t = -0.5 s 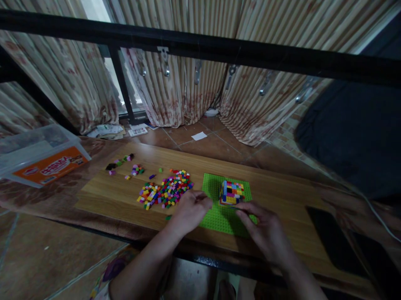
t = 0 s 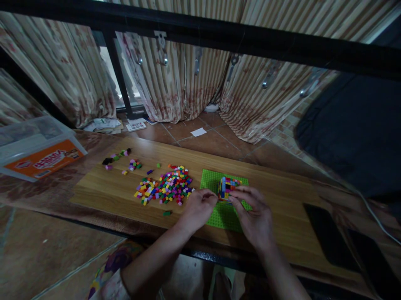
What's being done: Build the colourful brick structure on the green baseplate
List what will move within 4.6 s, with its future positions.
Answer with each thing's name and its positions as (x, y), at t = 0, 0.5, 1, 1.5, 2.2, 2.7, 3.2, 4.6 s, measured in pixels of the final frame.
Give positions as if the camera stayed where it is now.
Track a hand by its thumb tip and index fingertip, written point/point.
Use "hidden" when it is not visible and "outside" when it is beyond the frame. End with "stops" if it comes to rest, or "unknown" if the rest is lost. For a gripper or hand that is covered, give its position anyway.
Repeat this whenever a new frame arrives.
left hand: (215, 198)/(220, 203) (216, 198)/(220, 202) (219, 196)/(223, 199) (220, 196)/(226, 198) (209, 196)/(215, 201) (144, 200)/(148, 205) (150, 209)/(152, 208) (133, 175)/(135, 173)
right hand: (232, 198)/(229, 195) (226, 193)/(227, 192) (226, 194)/(225, 195) (224, 196)/(220, 195) (235, 196)/(234, 192) (176, 231)/(169, 228) (162, 207)/(156, 208) (145, 173)/(131, 173)

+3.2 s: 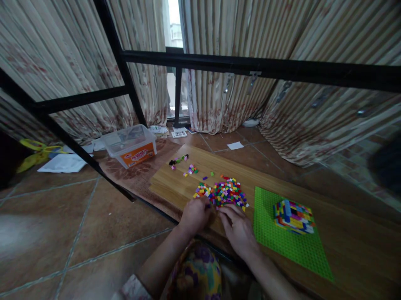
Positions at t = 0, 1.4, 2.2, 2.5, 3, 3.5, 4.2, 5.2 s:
left hand: (209, 210)/(210, 209) (193, 177)/(193, 175) (195, 184)/(201, 176) (192, 184)/(198, 176) (201, 183)/(205, 179) (189, 173)/(193, 171) (200, 190)/(202, 185) (310, 230)/(308, 225)
right hand: (223, 211)/(216, 211) (201, 176)/(191, 174) (203, 171)/(201, 171) (201, 170)/(197, 167) (211, 183)/(206, 184) (209, 183)/(207, 184) (213, 183)/(211, 185) (340, 237)/(329, 228)

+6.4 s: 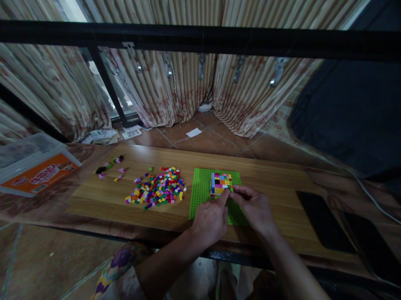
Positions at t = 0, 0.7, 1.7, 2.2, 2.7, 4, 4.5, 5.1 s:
left hand: (225, 209)/(228, 191) (225, 209)/(229, 190) (223, 204)/(226, 190) (160, 161)/(160, 158) (150, 161)/(153, 160) (222, 206)/(226, 189) (226, 211)/(228, 192) (226, 212)/(228, 193)
right hand: (230, 193)/(231, 188) (231, 188)/(232, 188) (234, 186)/(235, 189) (208, 194)/(204, 194) (179, 199)/(180, 193) (230, 194)/(229, 189) (232, 194)/(230, 187) (228, 186)/(229, 182)

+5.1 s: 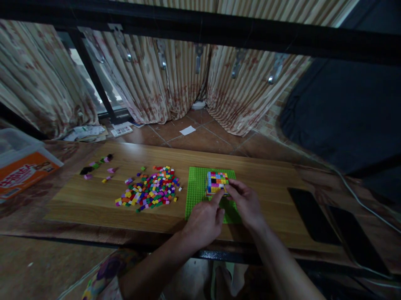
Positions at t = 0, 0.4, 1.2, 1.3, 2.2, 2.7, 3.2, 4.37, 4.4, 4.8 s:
small light blue brick: hidden hidden hidden hidden hidden hidden hidden (151, 184) (153, 184) (169, 185)
left hand: (222, 211)/(224, 192) (222, 212)/(224, 192) (220, 210)/(223, 189) (220, 210)/(222, 190) (216, 205)/(219, 188) (163, 164)/(160, 154) (96, 160)/(94, 159) (101, 159)/(104, 159) (105, 158)/(110, 159) (167, 179)/(169, 187)
right hand: (225, 185)/(225, 181) (224, 186)/(225, 181) (228, 183)/(226, 184) (225, 185)/(225, 183) (232, 181)/(229, 184) (227, 179)/(223, 180) (181, 206)/(182, 196) (151, 189)/(152, 183) (153, 188)/(153, 182) (173, 186)/(171, 177)

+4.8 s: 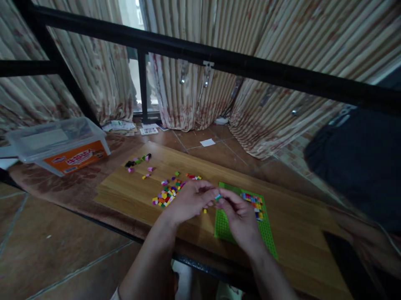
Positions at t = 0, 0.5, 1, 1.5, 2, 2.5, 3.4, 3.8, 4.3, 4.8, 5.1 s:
small light blue brick: (217, 197) (229, 197) (210, 176) (203, 178) (235, 201) hidden hidden hidden hidden hidden hidden
left hand: (222, 192)/(219, 199) (238, 200)/(232, 202) (215, 178)/(210, 180) (211, 180)/(206, 180) (239, 201)/(234, 202) (248, 222)/(253, 210) (256, 237)/(257, 215) (255, 239)/(255, 213) (254, 232)/(255, 214) (197, 169)/(195, 167) (198, 170)/(196, 167)
right hand: (219, 199)/(216, 189) (232, 200)/(229, 197) (215, 203)/(211, 201) (216, 200)/(210, 197) (235, 207)/(232, 199) (270, 216)/(265, 208) (269, 209)/(265, 204) (259, 209)/(256, 206) (268, 207)/(265, 205) (237, 218)/(230, 214) (213, 202)/(207, 199)

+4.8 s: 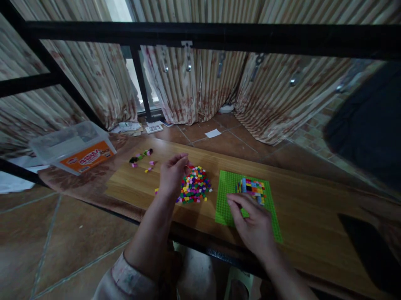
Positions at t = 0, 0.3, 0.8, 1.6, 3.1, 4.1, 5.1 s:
small yellow brick: hidden hidden hidden hidden hidden (233, 222) (261, 194)
left hand: (190, 158)/(189, 156) (191, 158)/(190, 156) (185, 158)/(185, 156) (189, 161)/(190, 158) (155, 154)/(155, 152) (192, 158)/(193, 156) (240, 210)/(244, 199)
right hand: (233, 202)/(226, 199) (211, 190)/(206, 187) (202, 186)/(202, 186) (202, 188)/(200, 188) (205, 166)/(200, 165) (234, 224)/(231, 218) (263, 198)/(256, 194)

